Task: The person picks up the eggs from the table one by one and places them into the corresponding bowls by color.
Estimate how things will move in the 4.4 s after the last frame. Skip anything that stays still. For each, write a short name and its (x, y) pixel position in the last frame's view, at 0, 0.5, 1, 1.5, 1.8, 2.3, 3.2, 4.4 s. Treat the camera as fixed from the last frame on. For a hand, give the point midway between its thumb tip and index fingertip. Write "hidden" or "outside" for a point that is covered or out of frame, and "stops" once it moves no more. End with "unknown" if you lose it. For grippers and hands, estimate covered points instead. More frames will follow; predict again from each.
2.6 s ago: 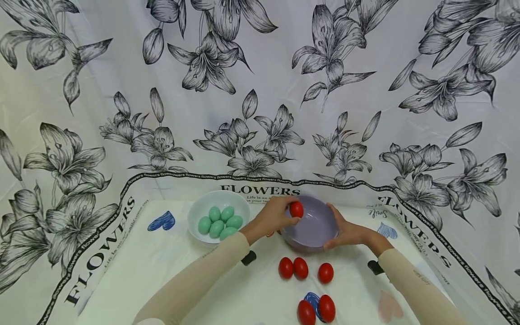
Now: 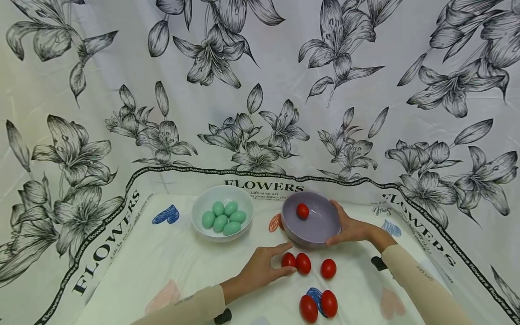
red egg: (288, 262) (289, 262) (290, 257) (296, 218) (299, 206) (300, 209) (302, 215) (297, 212)
left hand: (290, 257) (287, 263) (289, 259) (295, 220) (298, 207) (296, 212) (296, 220) (308, 230)

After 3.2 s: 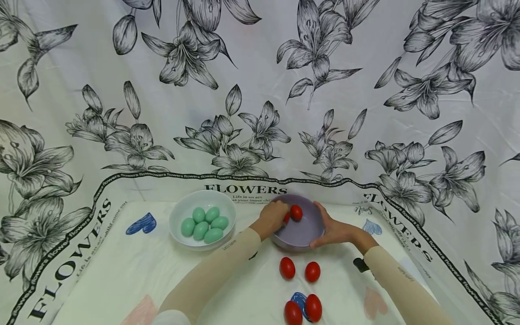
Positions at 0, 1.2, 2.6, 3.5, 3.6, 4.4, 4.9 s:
red egg: (287, 268) (287, 268) (284, 268) (287, 242) (284, 229) (289, 214) (293, 221)
left hand: (279, 223) (291, 234) (284, 270) (286, 245) (282, 232) (287, 217) (291, 223)

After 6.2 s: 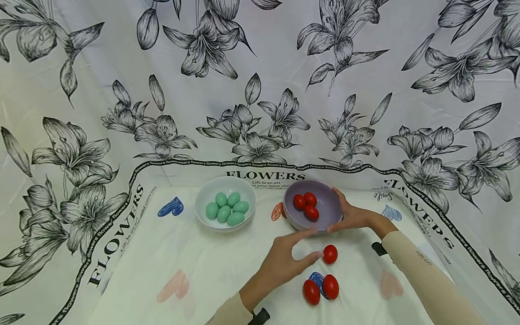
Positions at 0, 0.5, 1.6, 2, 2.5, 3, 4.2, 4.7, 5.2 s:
red egg: (311, 292) (311, 290) (307, 257) (302, 220) (297, 205) (300, 205) (301, 209) (299, 208) (297, 206)
left hand: (316, 243) (317, 287) (311, 257) (304, 221) (300, 206) (298, 209) (296, 211) (324, 207) (340, 251)

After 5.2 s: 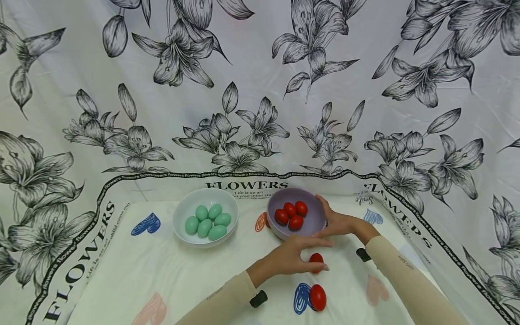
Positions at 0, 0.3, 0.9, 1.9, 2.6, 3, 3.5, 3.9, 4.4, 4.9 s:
red egg: (316, 262) (316, 262) (316, 262) (313, 222) (309, 223) stops
left hand: (325, 258) (322, 264) (319, 266) (315, 227) (310, 229) (308, 233) (308, 229) (317, 213) (326, 280) (327, 304)

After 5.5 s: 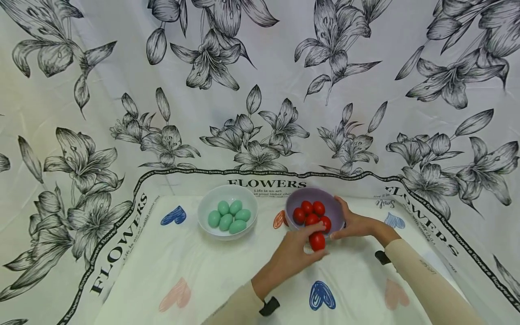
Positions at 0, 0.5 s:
red egg: (317, 240) (312, 218)
left hand: (325, 243) (313, 220)

